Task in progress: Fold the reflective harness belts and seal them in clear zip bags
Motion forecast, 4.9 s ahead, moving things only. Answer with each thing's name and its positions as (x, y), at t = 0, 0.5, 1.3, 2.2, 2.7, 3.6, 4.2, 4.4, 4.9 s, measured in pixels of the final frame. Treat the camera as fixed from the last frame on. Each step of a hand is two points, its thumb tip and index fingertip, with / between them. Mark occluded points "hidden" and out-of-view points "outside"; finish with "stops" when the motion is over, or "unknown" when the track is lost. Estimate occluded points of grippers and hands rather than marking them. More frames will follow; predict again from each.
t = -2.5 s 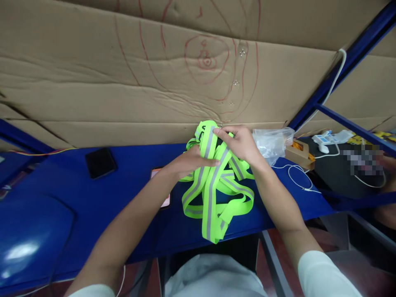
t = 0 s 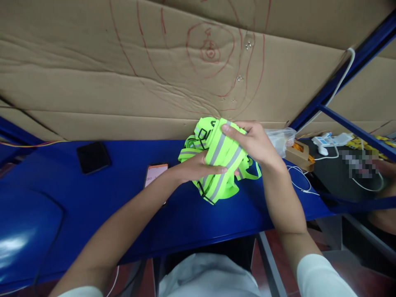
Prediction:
neon green reflective harness belt: (222, 161) (215, 171) (215, 178) (220, 162) (225, 161) (213, 155) (209, 156) (211, 155) (218, 149)
left hand: (233, 173)/(238, 168) (231, 169)/(232, 173) (230, 171)/(236, 167) (231, 184)/(235, 179) (230, 184)/(233, 180) unknown
right hand: (221, 127)/(222, 140) (207, 165)/(202, 150) (211, 162)/(204, 150) (224, 146)/(222, 146) (224, 145)/(231, 155) (212, 143)/(210, 137) (201, 157)/(201, 132) (205, 153)/(205, 131) (207, 153)/(212, 144)

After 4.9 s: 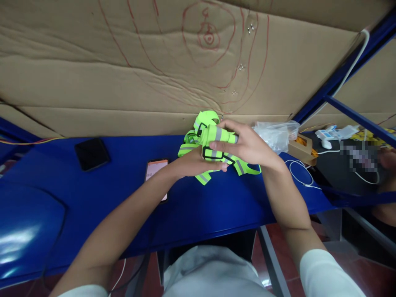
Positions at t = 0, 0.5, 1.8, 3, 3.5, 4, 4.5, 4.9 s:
neon green reflective harness belt: (218, 144) (218, 145) (220, 142) (214, 124) (209, 130) (206, 138) (157, 147) (179, 163)
left hand: (230, 167)/(226, 168) (222, 170)/(222, 156) (233, 167)/(229, 179) (216, 132)/(214, 111) (208, 133)/(203, 114) (205, 129)/(206, 124) (147, 132)/(162, 137) (175, 157)/(183, 152)
right hand: (207, 148)/(212, 139) (214, 133)/(215, 143) (220, 139)/(212, 137) (207, 120)/(213, 111) (212, 127)/(204, 121) unknown

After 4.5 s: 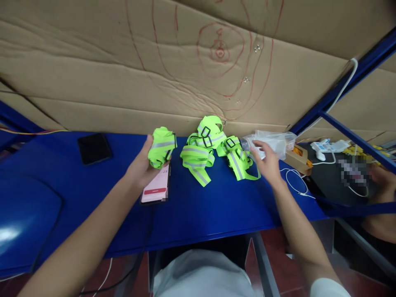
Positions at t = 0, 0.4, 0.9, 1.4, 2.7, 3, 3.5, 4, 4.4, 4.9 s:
neon green reflective harness belt: (162, 147) (182, 164) (200, 185) (197, 180) (195, 173) (193, 172) (193, 168) (196, 176) (198, 176) (200, 179)
clear zip bag: (267, 144) (269, 139) (218, 154) (217, 156) (211, 149) (208, 149) (209, 143) (182, 141) (186, 145) (183, 147)
left hand: (155, 131)/(168, 138) (180, 157)/(187, 154) (205, 187)/(197, 165) (202, 182)/(196, 166) (198, 170)/(190, 158) (198, 171)/(188, 157) (195, 167)/(185, 159) (192, 171)/(189, 160) (200, 176)/(197, 162) (201, 183)/(200, 162)
right hand: (250, 150)/(249, 144) (255, 146)/(254, 144) (211, 170)/(206, 168) (213, 170)/(208, 168) (213, 175)/(210, 175) (208, 177)/(212, 179) (203, 180)/(209, 173) (205, 181)/(200, 175) (205, 175)/(201, 171) (208, 172)/(200, 176)

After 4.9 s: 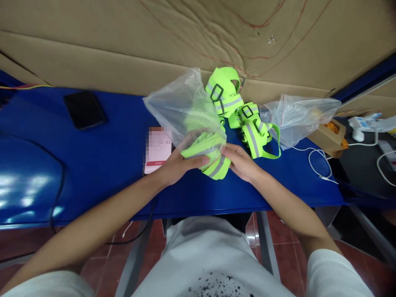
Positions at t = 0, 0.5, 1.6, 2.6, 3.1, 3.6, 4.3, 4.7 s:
neon green reflective harness belt: (208, 154) (219, 140) (205, 153) (206, 160) (205, 160) (204, 152) (232, 148) (217, 171)
clear zip bag: (186, 111) (186, 118) (178, 127) (189, 128) (190, 125) (194, 131) (233, 147) (219, 168)
left hand: (209, 160)/(208, 134) (215, 162)/(214, 134) (205, 147)/(208, 136) (197, 147)/(214, 144) (201, 150)/(214, 145) (210, 155)/(219, 152) (199, 150)/(194, 168) (212, 180)/(217, 146)
right hand: (218, 148)/(208, 150) (222, 153)/(228, 131) (202, 172)/(207, 137) (202, 174)/(207, 146) (204, 186)/(209, 150) (205, 178)/(212, 153) (246, 135)/(240, 134) (235, 134)/(225, 142)

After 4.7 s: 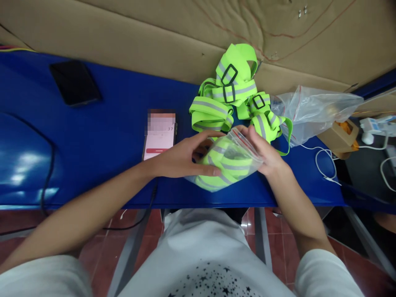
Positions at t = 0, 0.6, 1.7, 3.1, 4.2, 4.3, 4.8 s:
neon green reflective harness belt: (224, 164) (209, 162) (195, 160) (196, 161) (195, 162) (194, 163) (195, 166)
clear zip bag: (226, 161) (209, 158) (196, 155) (198, 156) (195, 159) (196, 159) (196, 162)
left hand: (218, 174)/(225, 136) (215, 138)/(218, 134) (197, 115)/(208, 122) (204, 119)/(205, 131) (210, 132)/(207, 141) (212, 135)/(209, 141) (212, 136)/(210, 143)
right hand: (249, 125)/(234, 134) (231, 139)/(237, 144) (227, 151)/(223, 142) (229, 146)/(239, 152) (221, 154)/(226, 158) (221, 154)/(224, 156) (217, 152)/(219, 153)

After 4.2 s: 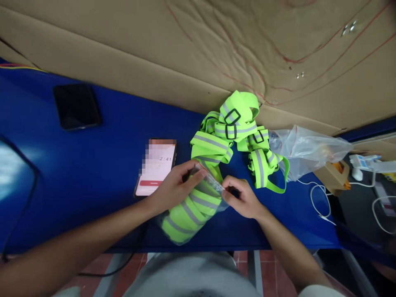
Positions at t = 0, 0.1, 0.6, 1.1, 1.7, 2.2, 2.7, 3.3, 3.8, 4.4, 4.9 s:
neon green reflective harness belt: (192, 210) (191, 212) (192, 215) (194, 218) (194, 218) (193, 221) (196, 212) (209, 181) (152, 104) (147, 111) (147, 111)
clear zip bag: (193, 206) (193, 207) (193, 210) (196, 213) (196, 214) (195, 215) (198, 206) (213, 177) (157, 101) (148, 109) (148, 109)
neon green reflective harness belt: (264, 159) (264, 159) (264, 159) (264, 159) (264, 159) (264, 159) (264, 159) (264, 159) (268, 163) (250, 178) (252, 187)
left hand: (210, 174)/(206, 180) (212, 176)/(208, 180) (212, 178)/(209, 182) (209, 175)/(206, 186) (211, 177)/(208, 184) (212, 181)/(211, 188) (204, 169)/(203, 177) (209, 194)/(206, 154) (159, 121)/(147, 76) (232, 202)/(246, 187) (240, 212)/(244, 173)
right hand: (219, 193)/(224, 197) (219, 193)/(222, 195) (215, 193)/(218, 191) (216, 192)/(220, 193) (216, 196)/(219, 195) (212, 192)/(215, 193) (216, 190)/(220, 194) (240, 179)/(237, 177) (267, 164)/(277, 145) (249, 174)/(249, 158) (278, 155)/(252, 163)

